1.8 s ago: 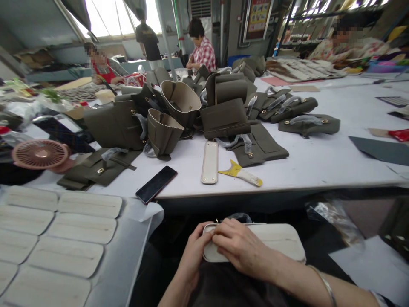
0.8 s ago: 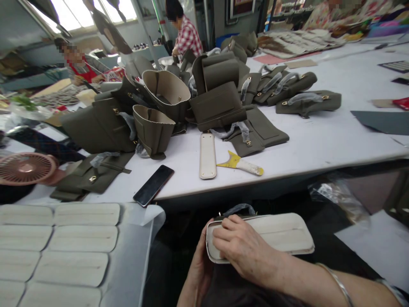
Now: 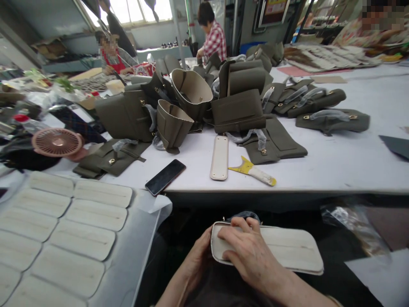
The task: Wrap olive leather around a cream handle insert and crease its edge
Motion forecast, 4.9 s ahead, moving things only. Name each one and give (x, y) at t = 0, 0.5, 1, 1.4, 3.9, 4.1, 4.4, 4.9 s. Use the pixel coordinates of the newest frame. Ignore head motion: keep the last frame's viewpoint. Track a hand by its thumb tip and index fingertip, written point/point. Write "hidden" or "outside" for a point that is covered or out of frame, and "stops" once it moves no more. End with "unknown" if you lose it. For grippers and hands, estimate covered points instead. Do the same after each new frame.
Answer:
olive leather bag with cream insert: (267, 247) (267, 248) (269, 248) (273, 248) (270, 240) (262, 240) (264, 239) (260, 238)
left hand: (210, 232)/(221, 225) (213, 233)/(221, 222) (217, 235)/(223, 224) (221, 235)/(225, 226) (338, 303)/(323, 255) (340, 286)/(328, 258) (320, 260)/(319, 252) (302, 241)/(312, 246)

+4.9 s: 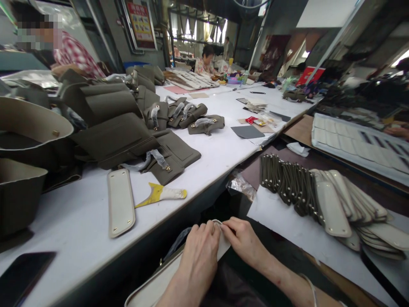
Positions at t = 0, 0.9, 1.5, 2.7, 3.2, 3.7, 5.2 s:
olive leather bag with cream insert: (179, 271) (195, 259) (198, 258) (219, 238) (189, 266) (182, 284) (188, 264)
left hand: (209, 240)/(218, 234) (213, 225)/(222, 224) (214, 228)/(221, 228) (212, 229)/(221, 228) (185, 248)/(197, 222) (167, 271)/(175, 253) (198, 242)/(205, 227)
right hand: (222, 225)/(222, 236) (226, 228)/(223, 239) (224, 228)/(226, 248) (221, 235)/(218, 239) (218, 236)/(211, 216) (193, 246)/(195, 247) unknown

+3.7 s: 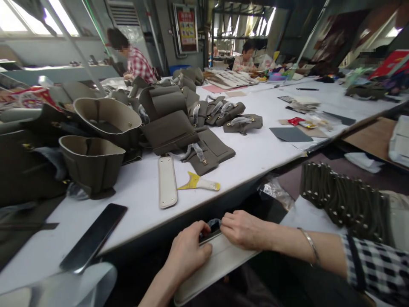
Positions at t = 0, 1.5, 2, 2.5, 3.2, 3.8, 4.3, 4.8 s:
olive leather bag with cream insert: (216, 262) (222, 248) (231, 245) (216, 254) (219, 263) (221, 259) (212, 268) (219, 264)
left hand: (205, 247)/(211, 235) (232, 232)/(238, 221) (233, 238)/(239, 224) (237, 241)/(242, 226) (183, 235)/(188, 228) (190, 250)/(194, 238) unknown

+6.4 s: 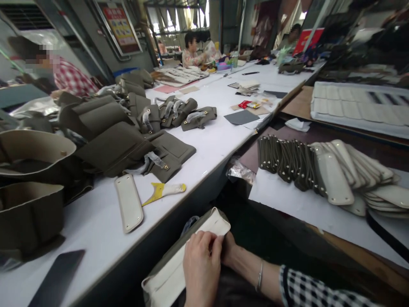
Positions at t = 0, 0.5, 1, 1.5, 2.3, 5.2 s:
left hand: (217, 236)/(217, 246) (216, 235)/(216, 245) (216, 234)/(217, 243) (216, 240)/(214, 237) (187, 278)/(187, 281) (158, 260)/(157, 237)

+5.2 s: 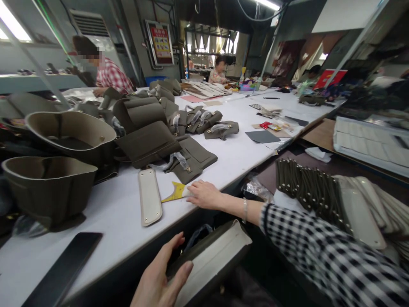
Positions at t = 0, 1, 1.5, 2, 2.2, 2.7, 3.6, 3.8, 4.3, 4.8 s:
olive leather bag with cream insert: (208, 264) (223, 244) (221, 246) (222, 246) (223, 246) (223, 247) (222, 247) (222, 246) (221, 245) (217, 248)
yellow curved scraper tool: (183, 192) hidden hidden hidden (289, 251) (263, 260) (257, 261) (256, 260) (251, 260) (235, 261)
left hand: (185, 262)/(180, 238) (263, 210)/(260, 243) (262, 218)/(255, 244) (255, 244)/(257, 242) (246, 248)/(257, 241) (249, 241)/(254, 226) (246, 239)/(252, 218) (246, 238)/(253, 218) (245, 237)/(252, 215) (242, 214)/(244, 209)

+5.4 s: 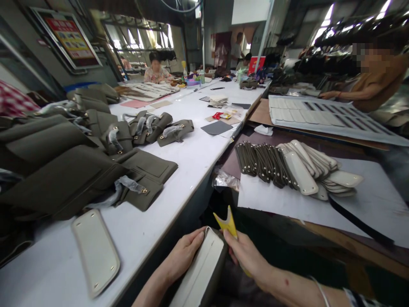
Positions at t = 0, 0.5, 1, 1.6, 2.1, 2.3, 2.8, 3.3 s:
olive leather bag with cream insert: (201, 271) (204, 262) (205, 262) (202, 270) (205, 258) (206, 253) (207, 254) (208, 257)
yellow curved scraper tool: (230, 234) (206, 222) (203, 222) (232, 226) (213, 218) stops
left hand: (206, 232)/(212, 227) (206, 230)/(214, 227) (207, 230)/(214, 228) (205, 233)/(206, 239) (203, 231)/(192, 215) (204, 231)/(205, 218) (204, 231)/(205, 220) (204, 232)/(203, 222)
right hand: (224, 229)/(221, 241) (203, 221)/(205, 242) (208, 229)/(211, 242) (234, 231)/(241, 232) (197, 218)/(208, 211) (196, 221)/(206, 213) (196, 222)/(206, 215) (197, 224)/(206, 217)

